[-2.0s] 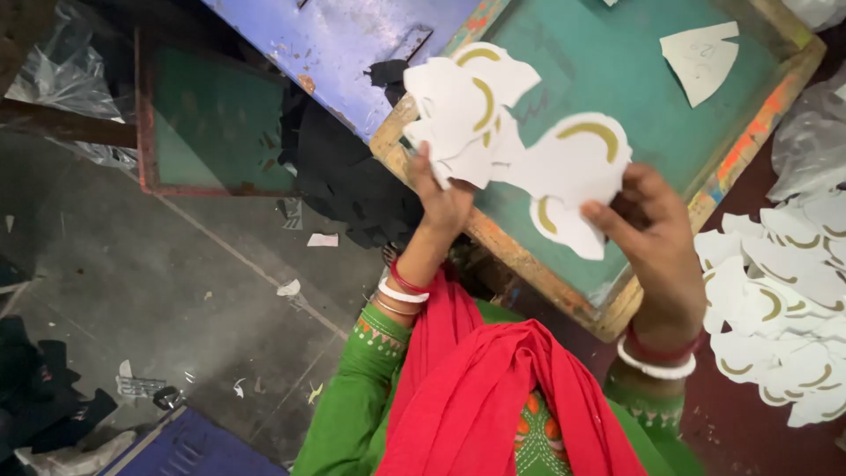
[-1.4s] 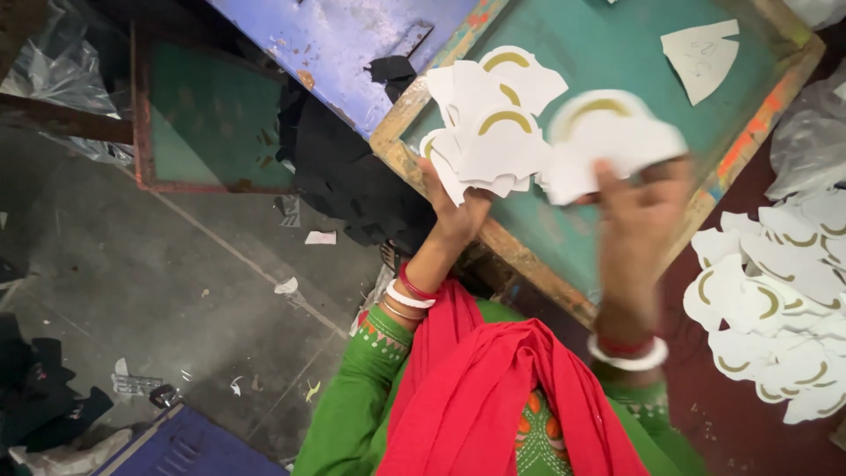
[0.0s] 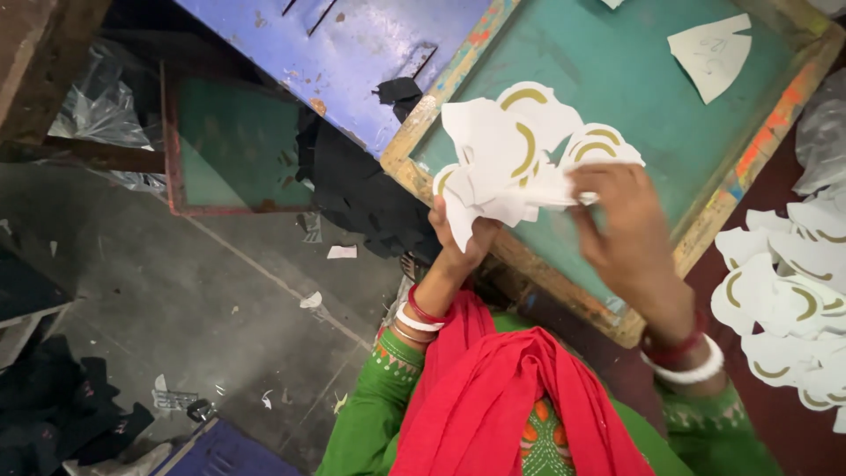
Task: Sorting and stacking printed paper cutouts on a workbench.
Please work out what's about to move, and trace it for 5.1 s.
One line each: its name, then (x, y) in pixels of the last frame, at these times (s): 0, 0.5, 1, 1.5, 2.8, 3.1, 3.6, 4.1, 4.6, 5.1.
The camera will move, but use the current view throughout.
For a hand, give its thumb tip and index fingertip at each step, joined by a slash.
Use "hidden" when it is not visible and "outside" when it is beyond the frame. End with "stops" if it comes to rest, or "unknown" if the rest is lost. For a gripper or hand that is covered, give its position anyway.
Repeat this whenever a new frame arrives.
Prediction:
bunch of white cutouts with gold arcs: (502, 156) (516, 168) (495, 151) (518, 165) (509, 160) (504, 164) (470, 145) (493, 158) (499, 165) (509, 168)
left hand: (431, 200)/(479, 165) (471, 219)/(502, 180) (429, 188)/(479, 156) (477, 200)/(495, 178) (454, 199)/(501, 176) (448, 193)/(495, 172) (397, 168)/(462, 136) (418, 174)/(477, 159) (438, 173)/(480, 182) (463, 172)/(504, 149)
right hand: (580, 204)/(580, 188) (524, 179)/(551, 142) (626, 155)/(642, 139) (531, 190)/(540, 168) (532, 173)/(548, 131) (533, 195)/(540, 179) (737, 111)/(764, 66) (557, 112)/(554, 74) (570, 123)/(586, 102) (524, 179)/(520, 157)

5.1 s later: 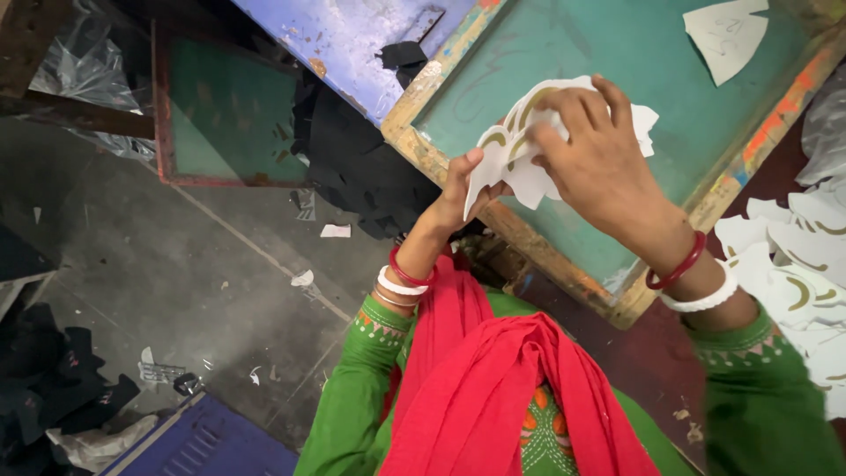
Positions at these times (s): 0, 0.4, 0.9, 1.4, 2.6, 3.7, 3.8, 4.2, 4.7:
bunch of white cutouts with gold arcs: (522, 145) (514, 145) (516, 149) (501, 158) (556, 135) (632, 94) (623, 110) (589, 137) (586, 151)
small stack of white cutouts: (641, 138) (641, 138) (641, 138) (641, 138) (641, 138) (641, 138) (641, 138) (618, 143) (623, 150)
left hand: (473, 148)/(516, 127) (467, 129)/(517, 122) (461, 128)/(512, 129) (457, 122)/(521, 122) (513, 137)/(541, 123) (612, 108)/(604, 47) (610, 119)/(609, 72) (567, 155)/(546, 115) (557, 176)/(558, 99)
right hand: (539, 157)/(537, 132) (570, 172)/(533, 161) (576, 170)/(564, 158) (504, 159)/(513, 129) (590, 124)/(609, 102) (654, 87)/(659, 57) (645, 103)/(645, 72) (596, 143)/(607, 104) (587, 176)/(600, 125)

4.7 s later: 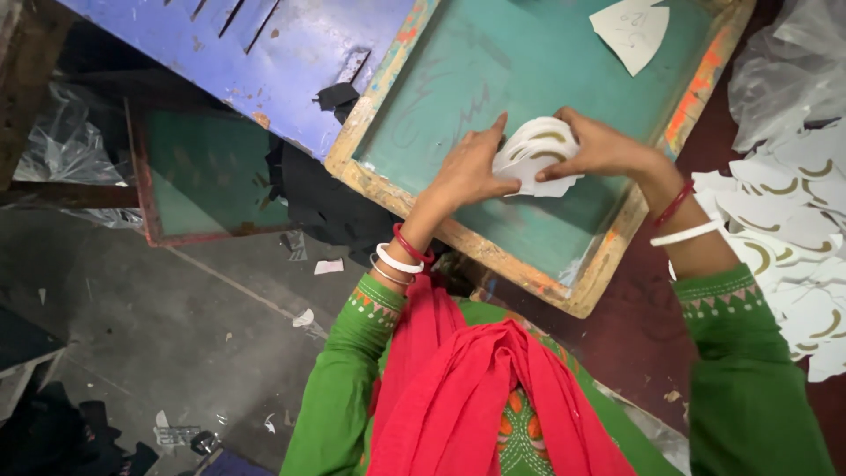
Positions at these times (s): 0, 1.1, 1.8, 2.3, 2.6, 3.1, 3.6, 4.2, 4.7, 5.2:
bunch of white cutouts with gold arcs: (538, 156) (530, 142) (527, 150) (526, 144) (522, 148) (526, 157) (505, 16) outside outside outside
small stack of white cutouts: (538, 164) (530, 147) (527, 154) (526, 148) (522, 148) (526, 157) (505, 15) outside outside outside
wooden frame with green screen: (545, 108) (545, 108) (545, 108) (545, 108) (545, 108) (545, 108) (545, 108) (545, 108) (545, 108) (555, 95)
left hand: (514, 185)/(502, 112) (521, 170)/(522, 107) (546, 186)/(531, 107) (547, 192)/(510, 90) (515, 185)/(514, 116) (500, 175)/(516, 130) (466, 193)/(446, 134) (457, 192)/(452, 144) (391, 147)/(360, 105) (374, 118)/(358, 80)
right hand: (543, 180)/(549, 129) (513, 174)/(552, 109) (510, 179)/(535, 118) (508, 169)/(540, 119) (515, 175)/(536, 131) (549, 186)/(551, 135) (510, 42)/(534, 0) (493, 6)/outside (631, 190)/(711, 156) (597, 231)/(653, 201)

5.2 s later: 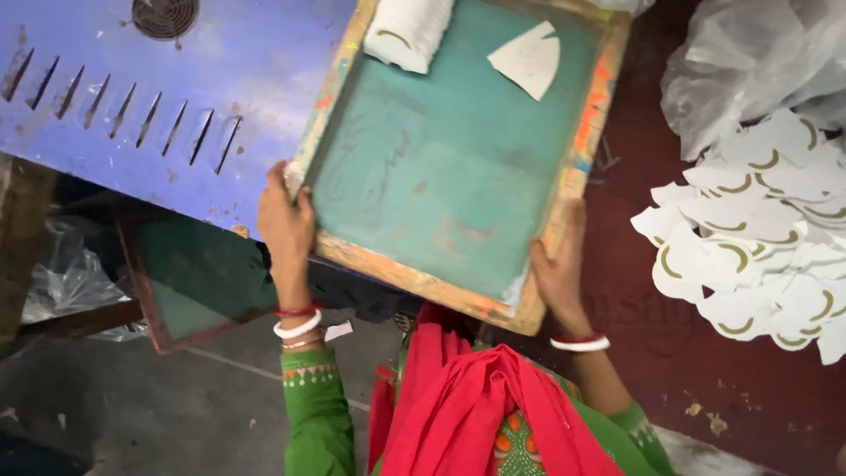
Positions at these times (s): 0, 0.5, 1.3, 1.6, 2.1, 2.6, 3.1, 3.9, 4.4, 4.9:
wooden frame with green screen: (456, 132) (491, 167) stops
loose handful of white cutouts with gold arcs: hidden hidden (813, 315) (841, 324) outside outside outside (687, 319) (643, 288) (517, 282)
left hand: (305, 191)/(281, 163) (366, 251)/(360, 247) outside/(438, 466) (458, 445)/(456, 434) (429, 406)/(423, 396) (594, 444)/(587, 414) (702, 438)/(707, 400) (664, 370)/(658, 339) (634, 314)/(597, 298) (508, 326)/(499, 289)
right hand: (535, 241)/(574, 202) (580, 249)/(615, 222) (823, 311)/outside (833, 332)/outside (845, 353)/outside outside outside (745, 305)/(760, 279) (654, 304)/(654, 270) (535, 326)/(529, 293)

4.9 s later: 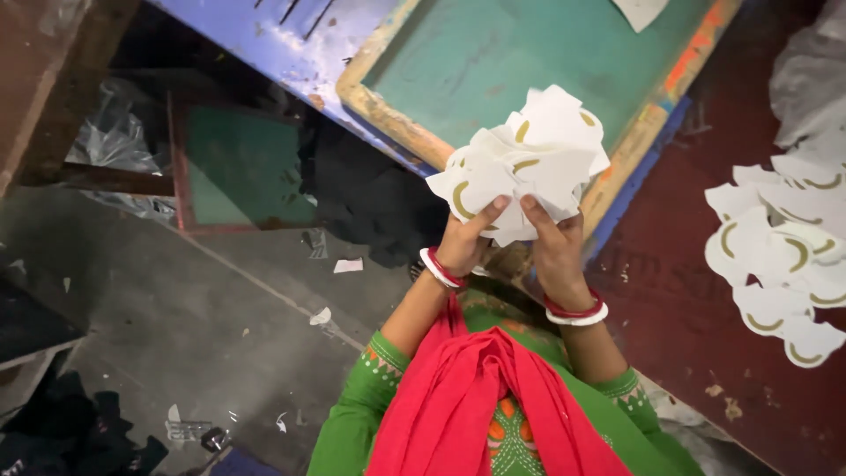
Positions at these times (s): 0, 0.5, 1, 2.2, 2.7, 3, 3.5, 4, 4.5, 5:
loose handful of white cutouts with gold arcs: (522, 165) (490, 182) (434, 157) (393, 129) (431, 137) (447, 139) (460, 142) (454, 148) (458, 133) (438, 131)
few white cutouts with gold arcs: hidden (535, 119) (539, 108) (511, 121) (507, 119) (504, 117) (504, 117) (504, 117) (504, 117) hidden
left hand: (500, 202)/(502, 171) (471, 199)/(474, 159) (434, 171)/(427, 144) (384, 147)/(380, 120) (379, 118)/(429, 105) (373, 111)/(443, 108) (385, 103)/(460, 115) (406, 106)/(471, 123) (388, 101)/(454, 95) (394, 108)/(449, 97)
right hand: (527, 203)/(531, 176) (566, 138)/(546, 132) (557, 105)/(558, 84) (518, 151)/(514, 95) (425, 140)/(392, 99) (442, 96)/(440, 73) (425, 146)/(393, 127) (438, 148)/(427, 126) (532, 121)/(521, 100) (437, 114)/(414, 72)

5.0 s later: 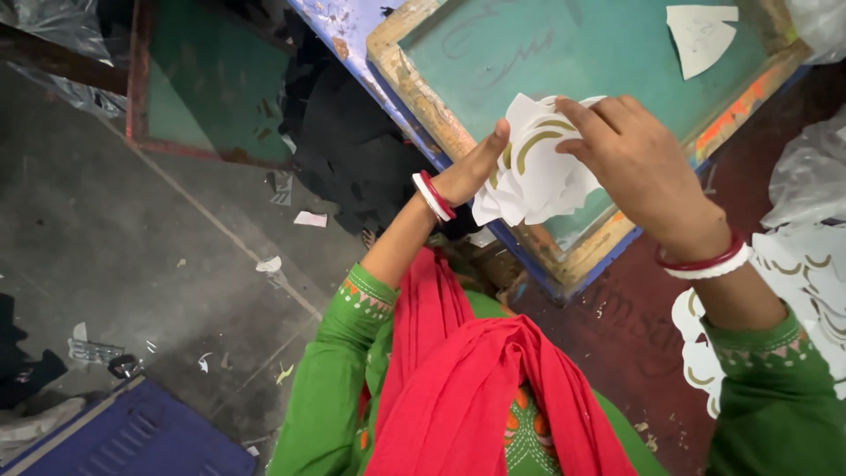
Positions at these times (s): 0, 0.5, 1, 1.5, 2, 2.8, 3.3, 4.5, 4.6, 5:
loose handful of white cutouts with gold arcs: (535, 161) (535, 162) (532, 154) (534, 153) (536, 149) (529, 103) (525, 145) (488, 121) (484, 119) (533, 161)
left hand: (498, 123)/(538, 121) (500, 111)/(545, 118) (532, 140)/(540, 126) (533, 145)/(542, 136) (513, 121)/(529, 118) (503, 112)/(517, 99) (491, 100)/(529, 120) (447, 84)/(482, 84) (437, 85)/(478, 85) (526, 96)/(554, 113)
right hand: (560, 153)/(558, 104) (595, 150)/(591, 143) (609, 190)/(605, 163) (592, 155)/(614, 125) (590, 176)/(601, 160) (549, 158)/(569, 142) (554, 157)/(556, 124) (583, 153)/(582, 134) (570, 166)/(588, 132) (549, 150)/(551, 118)

